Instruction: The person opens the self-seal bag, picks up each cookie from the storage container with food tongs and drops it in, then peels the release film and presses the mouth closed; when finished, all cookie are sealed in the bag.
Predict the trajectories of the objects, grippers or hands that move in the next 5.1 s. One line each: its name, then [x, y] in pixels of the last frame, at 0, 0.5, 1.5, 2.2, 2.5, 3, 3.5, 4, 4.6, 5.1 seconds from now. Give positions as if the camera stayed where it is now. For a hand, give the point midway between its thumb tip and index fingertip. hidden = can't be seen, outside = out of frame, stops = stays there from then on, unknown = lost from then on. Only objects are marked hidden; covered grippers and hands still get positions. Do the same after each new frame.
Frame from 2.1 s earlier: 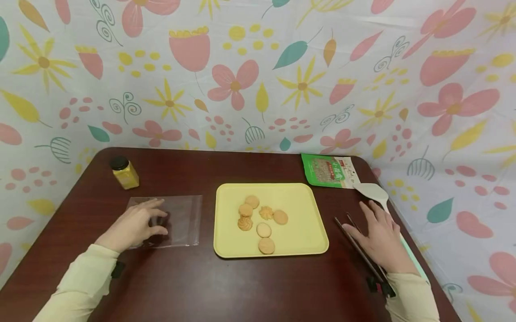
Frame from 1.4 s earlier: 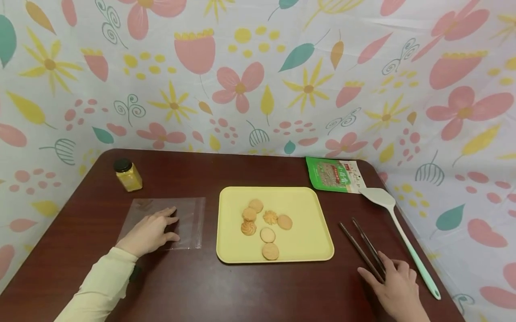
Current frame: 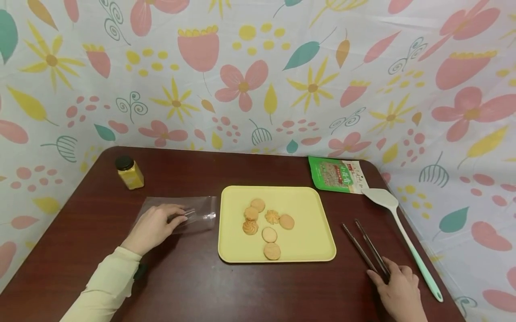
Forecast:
metal food tongs: [368, 250] [370, 251] [372, 231] [342, 223] [329, 222] [320, 222] [314, 226] [301, 230] [287, 236] [286, 235]
right hand: [385, 263] [388, 265] [387, 245] [360, 233] [350, 236] [340, 234] [338, 238] [322, 242] [308, 245] [305, 243]

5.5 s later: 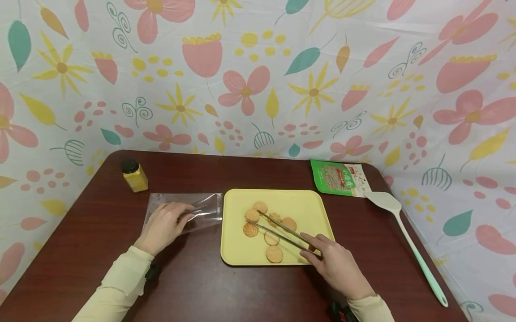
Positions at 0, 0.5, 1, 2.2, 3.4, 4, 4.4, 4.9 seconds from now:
metal food tongs: [288, 237] [288, 235] [280, 227] [255, 223] [229, 218] [226, 217] [223, 217] [220, 218]
smooth round cookie: [252, 216] [251, 216] [242, 209] [212, 212] hidden hidden hidden hidden
right hand: [308, 245] [310, 243] [303, 234] [274, 227] [250, 221] [245, 220] [242, 220] [240, 221]

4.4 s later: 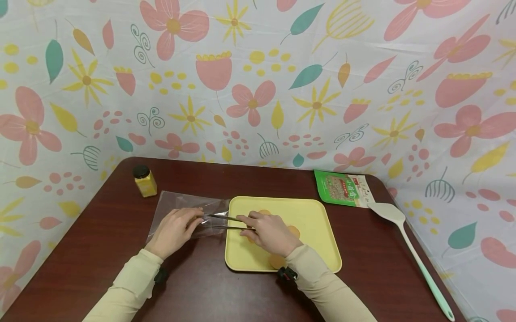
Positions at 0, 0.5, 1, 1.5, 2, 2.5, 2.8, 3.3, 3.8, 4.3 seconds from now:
metal food tongs: [227, 222] [224, 223] [225, 223] [225, 224] [245, 227] [285, 225] [301, 229] stops
right hand: [246, 226] [244, 227] [243, 226] [245, 228] [263, 230] [308, 232] [322, 235] stops

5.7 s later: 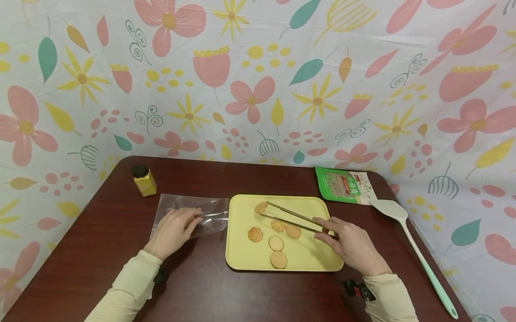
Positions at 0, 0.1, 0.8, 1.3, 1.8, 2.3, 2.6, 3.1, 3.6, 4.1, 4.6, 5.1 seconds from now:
metal food tongs: [300, 222] [299, 221] [291, 218] [276, 220] [267, 221] [262, 224] [258, 224] [250, 224] [242, 222] [234, 222] [231, 223] [228, 223]
smooth round cookie: [261, 207] [259, 207] [249, 203] [235, 207] [226, 211] [219, 214] [216, 216] [208, 218] [202, 216] hidden hidden hidden
right hand: [322, 229] [321, 228] [313, 224] [299, 226] [289, 227] [282, 228] [278, 229] [271, 229] [264, 226] [258, 226] [253, 226] [250, 226]

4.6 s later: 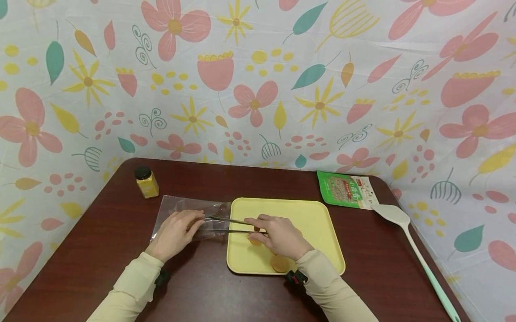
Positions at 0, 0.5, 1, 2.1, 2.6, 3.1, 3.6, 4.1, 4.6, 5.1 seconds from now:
metal food tongs: [232, 226] [230, 226] [230, 226] [242, 228] [257, 228] [272, 226] [284, 230] [297, 236] [302, 239] [301, 245]
right hand: [254, 229] [251, 229] [252, 230] [262, 231] [277, 232] [294, 232] [305, 237] [319, 243] [325, 246] [324, 247]

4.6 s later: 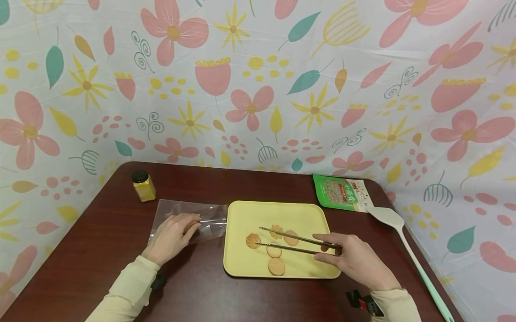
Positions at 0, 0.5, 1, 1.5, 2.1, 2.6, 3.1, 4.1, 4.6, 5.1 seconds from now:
metal food tongs: [298, 241] [298, 247] [296, 247] [295, 246] [294, 244] [293, 241] [281, 236] [275, 230] [262, 227] [252, 229]
ridged golden cookie: [253, 241] [253, 241] [253, 241] [253, 239] [253, 238] [252, 235] [239, 229] [233, 223] [222, 222] [211, 224]
right hand: [321, 248] [319, 249] [317, 248] [314, 247] [313, 246] [313, 244] [301, 240] [296, 235] [282, 233] [272, 233]

